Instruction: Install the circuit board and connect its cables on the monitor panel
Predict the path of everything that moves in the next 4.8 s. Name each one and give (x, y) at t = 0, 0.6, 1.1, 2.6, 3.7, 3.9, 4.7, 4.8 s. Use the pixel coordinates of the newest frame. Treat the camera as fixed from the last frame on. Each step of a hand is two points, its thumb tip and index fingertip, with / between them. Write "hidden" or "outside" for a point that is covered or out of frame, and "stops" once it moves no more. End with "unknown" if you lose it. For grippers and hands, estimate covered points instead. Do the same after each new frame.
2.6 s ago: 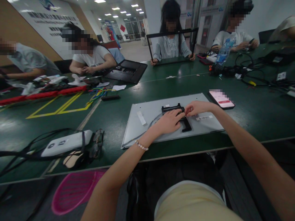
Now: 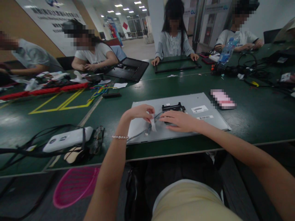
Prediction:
white flat strip: (153, 124) (154, 122) (156, 120) (154, 123) (155, 124) (156, 125) (149, 119) (146, 118)
left hand: (154, 119)/(153, 117) (154, 116)/(152, 117) (154, 118)/(152, 119) (154, 125)/(152, 123) (153, 122)/(150, 122) (153, 121)/(150, 121) (146, 112)/(148, 114) (144, 111)/(147, 113)
right hand: (167, 128)/(159, 122) (164, 142)/(156, 134) (163, 137)/(157, 128) (162, 139)/(156, 132) (163, 141)/(159, 138) (164, 138)/(160, 135) (190, 116)/(187, 113) (190, 116)/(187, 114)

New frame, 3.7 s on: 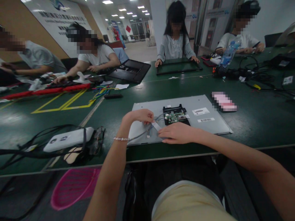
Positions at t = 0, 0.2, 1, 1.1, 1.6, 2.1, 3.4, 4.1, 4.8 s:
white flat strip: (156, 126) (157, 126) (150, 120) (148, 119) stops
small white ribbon connector: (187, 116) (187, 116) (188, 116) (188, 116) (193, 111) hidden hidden hidden hidden
left hand: (154, 123)/(151, 123) (154, 122)/(151, 122) (147, 113)/(149, 115) (145, 113)/(148, 114) (155, 106)/(157, 102) (170, 113)/(172, 109) (182, 98)/(185, 96) (181, 105)/(183, 105) (183, 105)/(184, 106)
right hand: (164, 143)/(160, 140) (165, 139)/(160, 137) (192, 117)/(188, 115) (191, 118)/(188, 116) (196, 112)/(195, 112) (190, 106)/(190, 106) (186, 100)/(187, 87) (186, 108)/(181, 101) (187, 106)/(184, 105)

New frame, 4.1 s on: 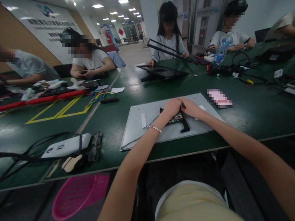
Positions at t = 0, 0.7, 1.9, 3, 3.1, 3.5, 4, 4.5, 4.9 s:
right hand: (182, 107)/(177, 101) (183, 105)/(180, 105) stops

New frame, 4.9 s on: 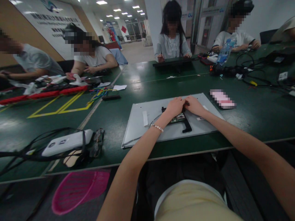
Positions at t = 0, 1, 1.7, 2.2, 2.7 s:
left hand: (182, 104)/(183, 104) (181, 104)/(183, 103) (184, 105)/(185, 104) (183, 104)/(184, 106) (163, 98)/(164, 94)

